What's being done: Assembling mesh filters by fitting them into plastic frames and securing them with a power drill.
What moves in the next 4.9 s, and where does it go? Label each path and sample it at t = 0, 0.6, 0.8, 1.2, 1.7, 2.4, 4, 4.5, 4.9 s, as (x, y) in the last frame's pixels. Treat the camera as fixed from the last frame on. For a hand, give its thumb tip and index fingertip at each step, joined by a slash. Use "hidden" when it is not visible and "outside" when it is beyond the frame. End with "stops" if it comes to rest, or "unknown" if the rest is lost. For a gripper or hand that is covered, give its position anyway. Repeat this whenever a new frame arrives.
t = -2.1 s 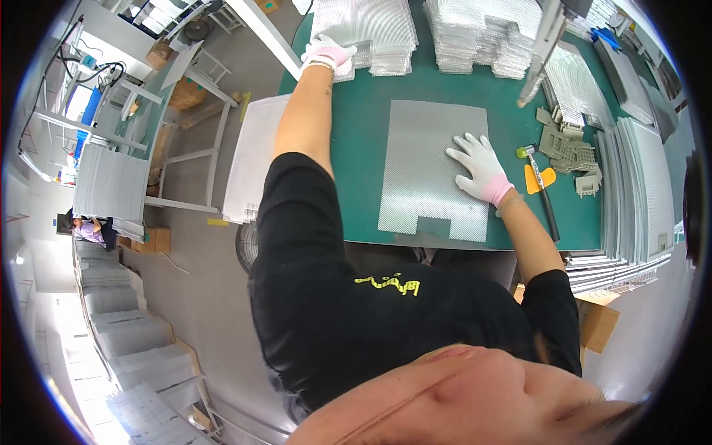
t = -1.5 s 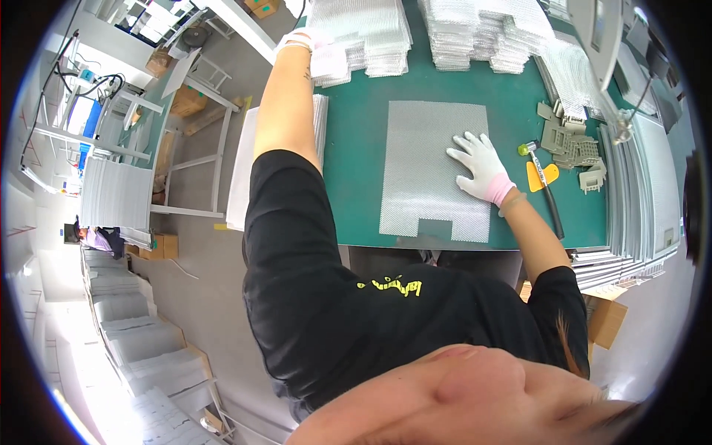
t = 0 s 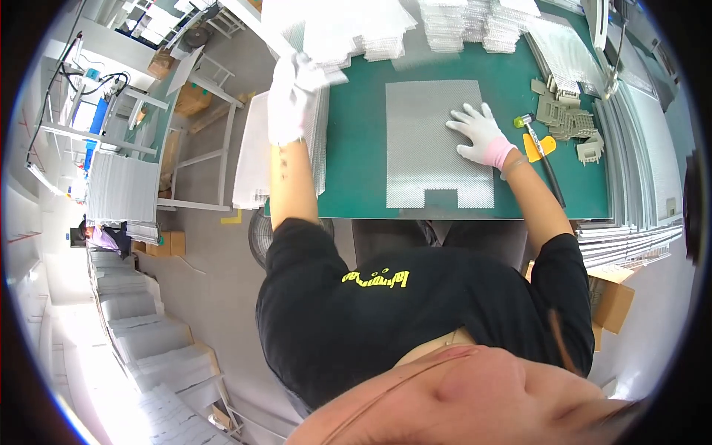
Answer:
notched metal mesh sheet: (354, 28) (435, 133) (435, 138) (432, 141) (432, 142) (439, 136) (439, 136) hidden hidden
notched metal mesh sheet: hidden hidden hidden hidden hidden (506, 16) (439, 83) (438, 136) (437, 139)
left hand: (284, 61)/(292, 51) (399, 185)/(377, 158) (399, 186)/(379, 160) (398, 184)/(386, 161) (397, 185)/(386, 163) (408, 174)/(400, 145) (368, 123)/(354, 94) (408, 174)/(395, 147) (408, 174)/(396, 149)
right hand: (461, 148)/(451, 124) (481, 170)/(506, 131) (478, 172)/(502, 135) (475, 171)/(490, 141) (476, 173)/(486, 148) outside (512, 147)/(518, 106) (485, 181)/(492, 155) (478, 180)/(486, 155)

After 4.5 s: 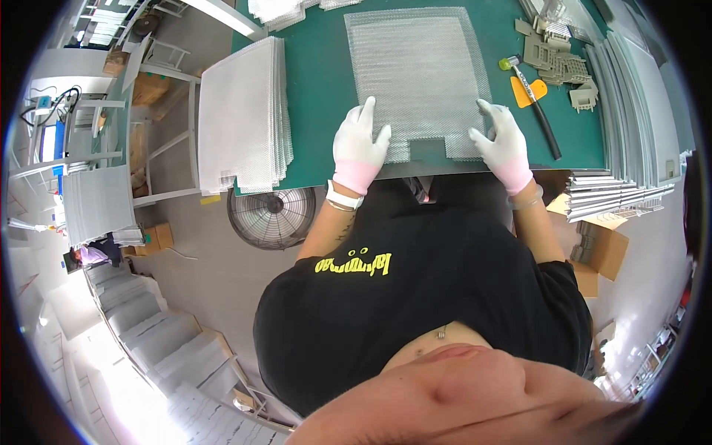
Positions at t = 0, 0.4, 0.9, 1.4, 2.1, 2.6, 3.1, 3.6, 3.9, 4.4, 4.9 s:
notched metal mesh sheet: outside outside outside outside outside (273, 33) (417, 75) (414, 83) (415, 84) (420, 81) (420, 76)
left hand: (387, 127)/(370, 99) (387, 127)/(372, 100) (389, 128)/(373, 101) (314, 16)/(289, 5) outside (275, 77)/(250, 67) (383, 137)/(358, 117) (384, 136)/(357, 118) (384, 137)/(357, 118) (384, 137)/(353, 112) (392, 126)/(383, 99)
right hand: (476, 131)/(482, 102) (467, 130)/(474, 103) (469, 130)/(473, 104) outside outside (420, 43)/outside (477, 133)/(483, 102) (470, 128)/(477, 100) (470, 130)/(477, 101) (475, 125)/(479, 100) (559, 6)/(576, 3)

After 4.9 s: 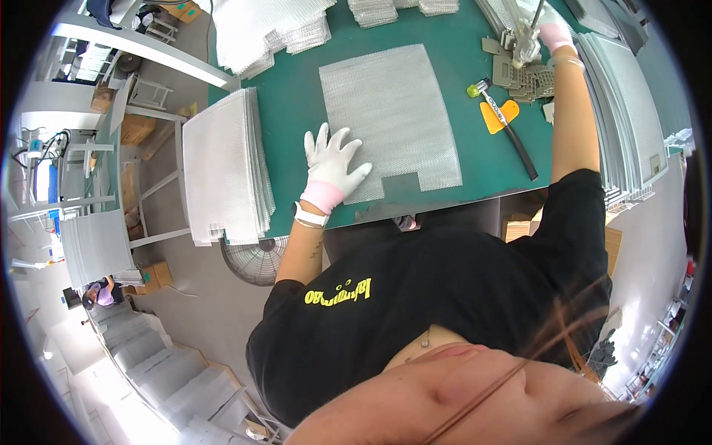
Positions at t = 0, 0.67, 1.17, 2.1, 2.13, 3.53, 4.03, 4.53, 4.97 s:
notched coarse metal mesh sheet: (523, 20) (313, 79) (381, 108) (386, 120) (386, 119) (393, 143) stops
left hand: (365, 168)/(354, 141) (410, 149)/(385, 112) (363, 165)/(316, 135) (363, 158)/(337, 131) (361, 157)/(335, 131) (388, 209)/(397, 209) (392, 213)/(399, 211) (391, 213)/(400, 211) (395, 216)/(400, 211)
right hand: (523, 13)/(541, 6) (414, 178)/(433, 117) (448, 155)/(461, 110) (441, 159)/(447, 134) (442, 159)/(447, 135) (427, 214)/(423, 209) (425, 214)/(427, 213) stops

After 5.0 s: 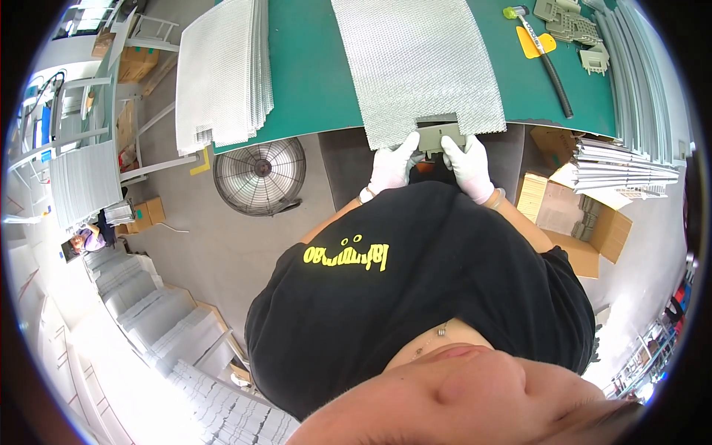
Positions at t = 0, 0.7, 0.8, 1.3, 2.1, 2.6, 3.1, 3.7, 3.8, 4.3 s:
notched coarse metal mesh sheet: (418, 60) (416, 61) (416, 61) (415, 61) (419, 59) (422, 63) (432, 80) (430, 46) (422, 23) (421, 18)
gray plastic latch: (437, 137) (435, 137) (434, 137) (433, 144) (429, 135) (440, 137) (474, 148) (443, 98) (433, 74) (428, 71)
left hand: (413, 134)/(418, 131) (429, 139)/(434, 143) (430, 140)/(435, 145) (424, 145)/(429, 145) (415, 137)/(422, 135) (444, 103)/(457, 73) (470, 128)/(477, 92) (435, 72)/(454, 51) (430, 66)/(449, 44) (464, 183)/(477, 171)
right hand: (442, 137)/(444, 140) (446, 136)/(446, 141) (454, 133)/(451, 139) (464, 130)/(455, 138) (458, 131)/(452, 138) (450, 131)/(435, 137) (482, 134)/(473, 134) (465, 136)/(465, 132) (535, 142)/(542, 138) (580, 176)/(575, 178)

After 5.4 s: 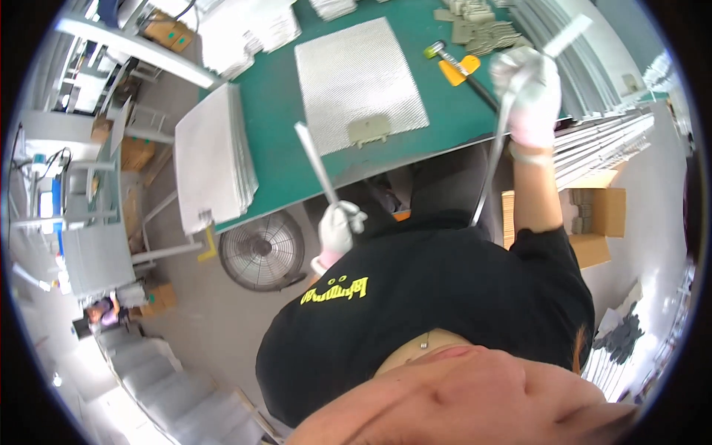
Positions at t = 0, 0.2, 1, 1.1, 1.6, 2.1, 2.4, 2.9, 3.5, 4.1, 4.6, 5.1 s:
notched coarse metal mesh sheet: (358, 85) (358, 85) (361, 69) (361, 68) (366, 68) (367, 71) (362, 71) (370, 78) (367, 64) (259, 66) outside outside
gray plastic latch: (369, 129) (369, 129) (365, 110) (366, 109) (372, 108) (373, 110) (369, 111) (382, 123) (388, 130) (319, 189) (311, 37) (327, 41)
bendable silver filter frame: (487, 184) (450, 162) (449, 161) (449, 163) (453, 168) (453, 171) (452, 174) (467, 178) (470, 189) (430, 201) (421, 110) (413, 105)
left hand: (337, 207)/(351, 204) (360, 210)/(321, 192) (409, 92)/(415, 88) (411, 92)/(417, 86) (419, 89)/(427, 84) (433, 102)/(433, 92) (431, 100)/(430, 93) (353, 146)/(346, 130) (322, 142)/(300, 116) (233, 223)/(216, 201) (220, 85)/(213, 78) (247, 81)/(235, 75)
right hand: (543, 61)/(524, 64) (437, 57)/(421, 63) (442, 136)/(437, 113) (444, 137)/(437, 115) (445, 145)/(446, 123) (446, 147)/(444, 123) (442, 145)/(440, 119) (427, 98)/(428, 102) (454, 103)/(443, 95) (406, 131)/(395, 100) (412, 5)/(431, 21) (427, 18)/(449, 35)

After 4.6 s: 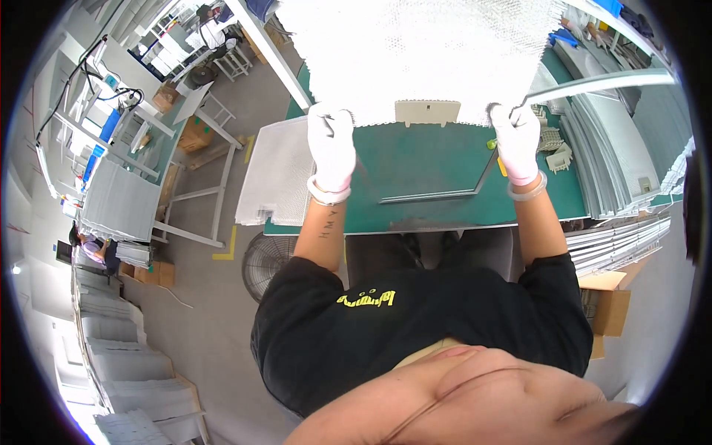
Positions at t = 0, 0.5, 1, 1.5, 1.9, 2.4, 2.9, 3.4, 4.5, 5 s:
notched coarse metal mesh sheet: (421, 39) (431, 56) (420, 67) (425, 98) (426, 128) (430, 147) (446, 232) (428, 138) (416, 136) (418, 136)
gray plastic latch: (427, 111) (435, 119) (429, 128) (431, 160) (430, 181) (428, 181) (427, 181) hidden (413, 172) (413, 176)
bendable silver filter frame: (478, 184) (472, 179) (445, 184) (430, 193) (429, 190) (431, 181) (445, 225) (429, 147) (416, 136) (418, 136)
left hand: (340, 115)/(336, 107) (359, 121)/(351, 113) (367, 138)/(366, 131) (370, 124)/(358, 120) (379, 166)/(372, 161) (337, 144)/(326, 125) (391, 249)/(403, 244) (365, 143)/(366, 136) (368, 113)/(328, 98) (358, 111)/(340, 98)
right hand: (489, 105)/(499, 121) (495, 117)/(507, 133) (485, 120)/(486, 120) (498, 102)/(505, 107) (487, 142)/(488, 137) (512, 120)/(507, 111) (526, 238)/(541, 243) (513, 121)/(562, 80) (446, 111)/(416, 94) (442, 103)/(408, 87)

